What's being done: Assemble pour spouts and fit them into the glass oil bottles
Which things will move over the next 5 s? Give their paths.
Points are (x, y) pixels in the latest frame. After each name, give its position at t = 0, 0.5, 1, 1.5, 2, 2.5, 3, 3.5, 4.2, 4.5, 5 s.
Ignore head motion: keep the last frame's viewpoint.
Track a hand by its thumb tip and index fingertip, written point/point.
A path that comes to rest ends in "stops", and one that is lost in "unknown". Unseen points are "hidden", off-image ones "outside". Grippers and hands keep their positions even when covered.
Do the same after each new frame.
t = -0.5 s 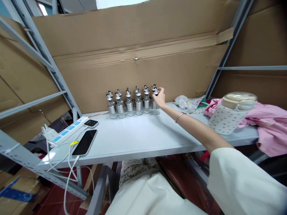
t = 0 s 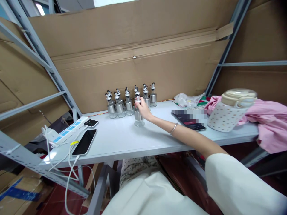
glass oil bottle with steel sleeve: (139, 116) (137, 119) (139, 120) (140, 118) (147, 112) (157, 108) (156, 106) (154, 105) stops
chrome pour spout: (138, 99) (137, 103) (138, 101) (142, 100) (154, 96) (160, 96) (158, 97) (156, 98) (131, 114) (132, 116) (132, 117)
right hand: (136, 101)/(136, 100) (136, 104)/(135, 104) (136, 102)/(136, 103) (144, 99)/(140, 100) (146, 101)/(152, 93) (157, 100)/(160, 95) (155, 103)/(156, 98) (153, 101)/(154, 100) (131, 117)/(134, 119) (134, 116)/(133, 111) (134, 118)/(132, 115)

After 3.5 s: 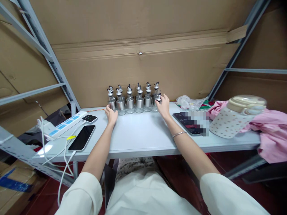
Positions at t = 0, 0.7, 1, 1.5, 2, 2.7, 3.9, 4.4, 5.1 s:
chrome pour spout: (159, 98) (132, 112) (133, 114) stops
black spout lever: hidden hidden hidden (135, 114) (140, 117) stops
left hand: (116, 111)/(111, 105) (131, 116)/(133, 114) (135, 119)/(134, 117) (134, 121)/(134, 121) (132, 119)/(131, 120) (136, 118)/(132, 121) stops
right hand: (156, 101)/(157, 99) (132, 116)/(134, 117) (135, 115)/(134, 110) (135, 117)/(133, 114) (139, 116)/(138, 117) (137, 110)/(136, 113) (137, 112)/(140, 117) (142, 117)/(140, 119) (144, 118)/(144, 119)

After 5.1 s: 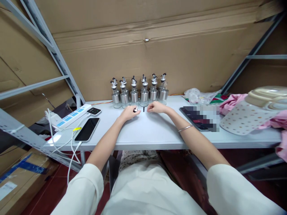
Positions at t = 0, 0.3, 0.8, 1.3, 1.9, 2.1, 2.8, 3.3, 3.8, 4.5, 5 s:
chrome pour spout: (136, 110) (136, 110) (138, 110) (139, 105) (133, 103) (134, 104) (138, 103) (138, 101) (137, 102) (128, 104) (128, 103)
round black rubber stopper: hidden hidden hidden (139, 104) hidden hidden hidden hidden (138, 102) (131, 104) (131, 103)
left hand: (140, 111)/(135, 113) (140, 111)/(135, 113) (141, 113)/(138, 111) (140, 108)/(139, 104) (133, 106)/(135, 102) (136, 107)/(135, 99) (141, 106)/(139, 101) (138, 101)/(138, 100) (135, 97)/(136, 105) (129, 96)/(125, 106) (128, 96)/(125, 106)
right hand: (148, 111)/(148, 112) (146, 114)/(147, 115) (141, 110)/(144, 113) (142, 106)/(141, 106) (132, 98)/(135, 108) (132, 102)/(135, 107) (138, 98)/(140, 105) (139, 95)/(142, 104) (138, 98)/(141, 106) (130, 105)/(132, 106) (132, 105)/(130, 104)

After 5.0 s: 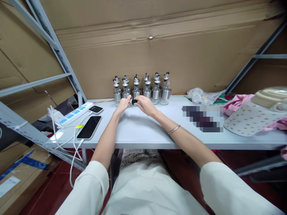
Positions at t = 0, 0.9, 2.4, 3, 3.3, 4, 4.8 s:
chrome pour spout: (130, 102) (132, 101) (132, 102) (131, 101) (131, 101) (132, 110) (132, 110)
round black rubber stopper: (134, 102) (135, 101) (135, 102) (136, 102) (137, 103) (137, 112) (135, 118)
left hand: (131, 95)/(127, 104) (130, 96)/(128, 105) (129, 96)/(128, 105) (129, 95)/(127, 105) (129, 96)/(127, 105) (131, 107)/(131, 111) (134, 104)/(133, 106)
right hand: (134, 104)/(133, 102) (137, 103)/(139, 104) (139, 103)/(137, 102) (137, 101)/(136, 100) (138, 102)/(137, 101) (139, 111)/(138, 110) (157, 88)/(159, 83)

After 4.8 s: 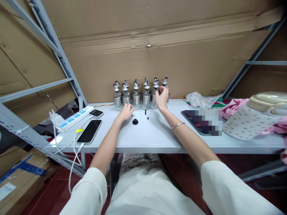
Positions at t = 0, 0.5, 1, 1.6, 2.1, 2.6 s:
glass oil bottle with steel sleeve: (154, 99) (155, 99) (161, 120) (150, 125) stops
chrome pour spout: (156, 85) (158, 86) (163, 102) (152, 107) (155, 108) hidden
black spout lever: hidden hidden hidden (154, 102) (158, 103) (235, 75)
left hand: (134, 108)/(133, 110) (137, 103)/(137, 104) (157, 121)/(152, 109) (157, 133)/(150, 124) (159, 134)/(153, 125) (159, 134)/(153, 123)
right hand: (156, 92)/(157, 88) (156, 88)/(158, 86) (160, 103)/(160, 103) (141, 101)/(146, 115) (147, 99)/(147, 114) (193, 68)/(193, 84)

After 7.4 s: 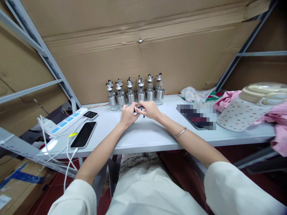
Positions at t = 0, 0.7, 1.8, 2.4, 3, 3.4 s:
chrome pour spout: (138, 109) (134, 108) (125, 105) (125, 106) (130, 108) (131, 109)
left hand: (138, 112)/(138, 106) (136, 108)/(133, 109) (127, 105)/(125, 107) (128, 106)/(126, 107) (131, 108)/(130, 109) (133, 110)/(132, 110)
right hand: (135, 109)/(138, 108) (145, 97)/(144, 105) (146, 110)/(143, 111) (146, 111)/(140, 111) (145, 112)/(142, 113) (144, 112)/(144, 112)

